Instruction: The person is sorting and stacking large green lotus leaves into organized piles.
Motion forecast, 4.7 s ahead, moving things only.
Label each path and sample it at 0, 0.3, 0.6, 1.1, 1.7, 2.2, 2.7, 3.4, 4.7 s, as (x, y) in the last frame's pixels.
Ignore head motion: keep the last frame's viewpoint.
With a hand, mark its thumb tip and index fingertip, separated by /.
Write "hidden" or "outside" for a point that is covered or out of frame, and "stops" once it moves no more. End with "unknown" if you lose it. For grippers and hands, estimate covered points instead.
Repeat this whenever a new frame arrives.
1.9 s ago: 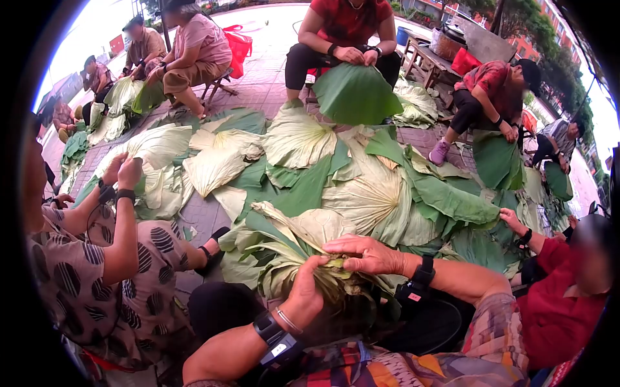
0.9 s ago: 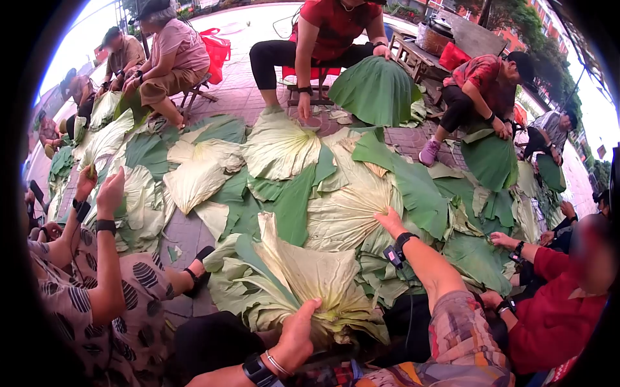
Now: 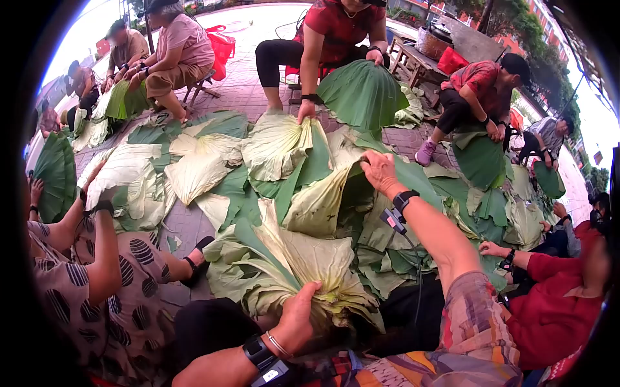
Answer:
bundle of lotus leaves: (295, 281) (297, 284) (293, 291) (286, 294) (288, 296) (304, 288) (292, 281) (298, 283) (302, 289)
pale brown-spotted lotus leaf: (329, 193) (327, 169) (271, 232) (272, 259) (278, 264) (309, 267) (296, 252) (301, 257) (298, 264)
dark green lotus leaf: hidden hidden (368, 192) (368, 192) (368, 192) (368, 192) (366, 184) (371, 184) (388, 208)
left hand: (320, 280)/(327, 282) (321, 283)/(329, 287) (314, 275)/(323, 275) (312, 280)/(319, 278) (306, 280)/(319, 283) (317, 294)/(321, 297) (310, 288)/(312, 290) (311, 286)/(318, 287) (318, 295)/(327, 297)
right hand: (361, 161)/(363, 157) (376, 138)/(381, 133) (331, 270)/(332, 257) (324, 285)/(325, 274) (323, 299)/(317, 287) (359, 206)/(361, 205) (366, 196)/(374, 199) (397, 151)/(396, 151) (334, 266)/(331, 261)

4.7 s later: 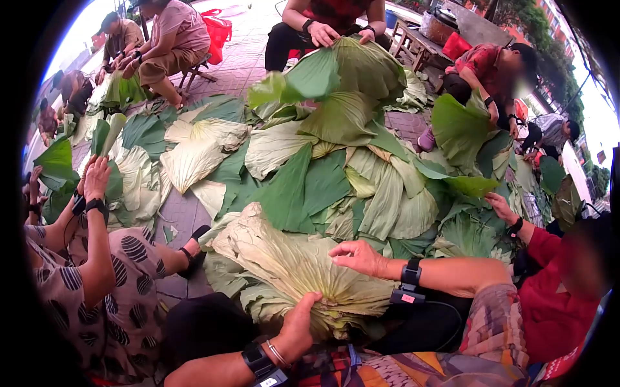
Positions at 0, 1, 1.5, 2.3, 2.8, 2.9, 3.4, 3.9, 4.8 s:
bundle of lotus leaves: (300, 285) (296, 274) (306, 275) (304, 285) (304, 268) (299, 263) (269, 269) (261, 257) (278, 274)
pale brown-spotted lotus leaf: (295, 261) (295, 258) (305, 257) (294, 257) (280, 236) (274, 232) hidden hidden hidden
light green lotus leaf: hidden (372, 198) (388, 178) (367, 209) (368, 208) (368, 215) hidden hidden (346, 231)
left hand: (318, 293)/(327, 293) (314, 290)/(319, 293) (320, 287)/(330, 287) (323, 282)/(337, 286) (307, 256)/(319, 255) (300, 253)/(314, 252) (290, 257)/(300, 257) (298, 247)/(307, 248) (308, 261)/(319, 264)
right hand: (335, 259)/(332, 253) (372, 166)/(373, 168) (416, 148)/(411, 146) (406, 179)/(401, 173) (385, 195)/(380, 193) (375, 207)/(368, 204) (325, 283)/(311, 256) (306, 268)/(305, 247) (375, 179)/(379, 182)

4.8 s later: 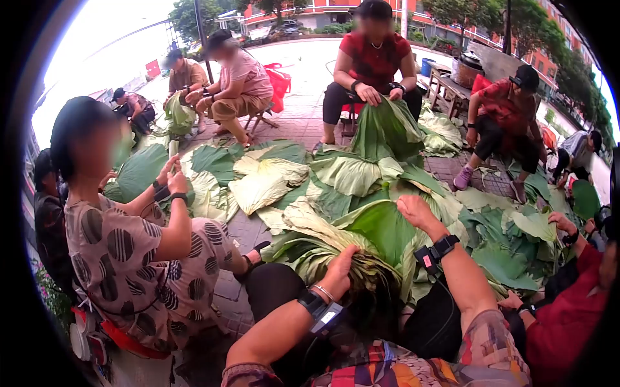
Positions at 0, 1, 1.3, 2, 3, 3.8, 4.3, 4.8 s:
bundle of lotus leaves: (329, 253) (334, 253) (325, 256) (330, 255) (331, 256) (345, 260) (339, 263) (345, 261)
pale brown-spotted lotus leaf: hidden hidden hidden hidden hidden (374, 209) (392, 178) (350, 205)
light green lotus leaf: (380, 227) (409, 220) (409, 220) (409, 220) hidden hidden hidden hidden
small ribbed lotus leaf: hidden hidden hidden (405, 188) (422, 219) (422, 219) (422, 219) hidden
right hand: (400, 193)/(404, 197) (367, 251)/(362, 242) (365, 248)/(356, 244) (427, 180)/(429, 172) (363, 251)/(361, 248) (416, 181)/(416, 186) (394, 211)/(396, 204) (367, 247)/(362, 249)

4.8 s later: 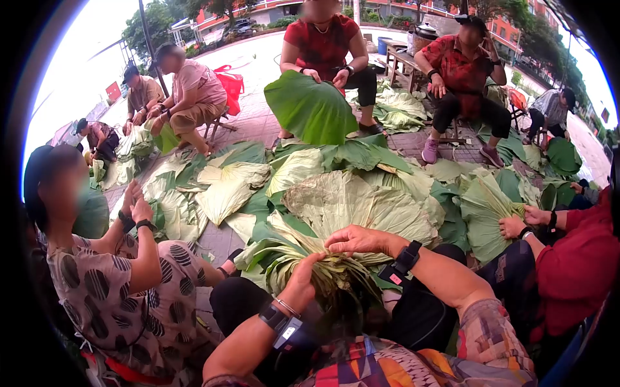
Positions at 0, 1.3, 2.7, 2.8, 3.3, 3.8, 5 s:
bundle of lotus leaves: (310, 263) (308, 258) (293, 261) (292, 262) (304, 266) (286, 261) (293, 264)
pale folded lotus leaf: hidden (355, 210) (375, 210) stops
green lotus leaf with pale underside: hidden hidden hidden hidden (344, 248) (347, 165) (368, 208)
right hand: (330, 246)/(326, 247) (374, 185)/(371, 179) (335, 250)/(326, 249) (334, 243)/(327, 246) (338, 214)/(332, 223) (380, 163)/(380, 160) (331, 223)/(325, 231)

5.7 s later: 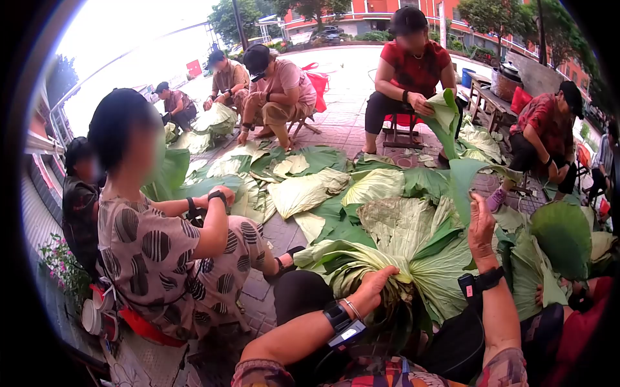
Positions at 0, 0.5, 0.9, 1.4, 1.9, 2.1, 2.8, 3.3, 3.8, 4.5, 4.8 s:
bundle of lotus leaves: (363, 276) (362, 274) (362, 273) (374, 282) (365, 277) (361, 274) (360, 276) (363, 279) (360, 283) (352, 277) (351, 277)
broad lotus leaf with pale underside: (467, 189) (447, 240) (447, 240) (447, 240) (447, 240) (447, 240) hidden hidden hidden hidden hidden
large round lotus leaf: hidden hidden hidden (419, 267) (435, 222) (443, 178) (431, 240) (431, 240) (431, 240) (431, 240) hidden
green veined lotus leaf: hidden hidden hidden hidden hidden hidden hidden hidden (397, 268) (406, 254) (431, 236)
right hand: (474, 201)/(475, 192) (399, 270)/(395, 263) (406, 281)/(395, 265) (413, 248)/(403, 258) (471, 200)/(468, 200) (461, 207)/(463, 199) (402, 272)/(394, 266) (406, 267)/(398, 265) (408, 256)/(400, 258) (431, 227)/(425, 230) (463, 206)/(459, 206)

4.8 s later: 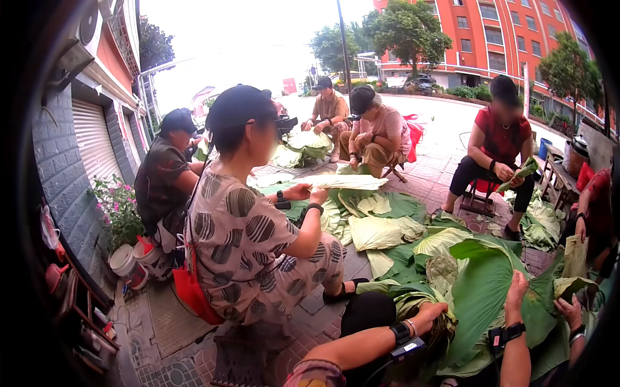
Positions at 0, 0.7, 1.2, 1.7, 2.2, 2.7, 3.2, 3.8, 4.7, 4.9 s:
bundle of lotus leaves: (412, 310) (423, 309) (432, 309) (427, 315) (423, 313) (438, 309) (430, 307) (437, 308) stops
large ribbed lotus leaf: hidden hidden hidden hidden hidden (462, 310) (469, 292) (521, 275) (510, 291) (510, 291)
left hand: (447, 304)/(444, 308) (445, 305)/(443, 305) (445, 303)/(446, 304) (427, 314)/(433, 304) (425, 309)/(428, 305) (454, 288)/(456, 294) (449, 302)/(446, 303) (445, 298)/(444, 298) (450, 296)/(450, 297) (451, 296)/(449, 296)
right hand: (516, 270)/(514, 270) (474, 295)/(474, 291) (454, 313)/(450, 306) (454, 313)/(452, 304) (454, 313)/(451, 305) (467, 293)/(462, 301) (494, 274)/(486, 276) (507, 276)/(510, 266) (457, 318)/(455, 301) (461, 306)/(455, 297)

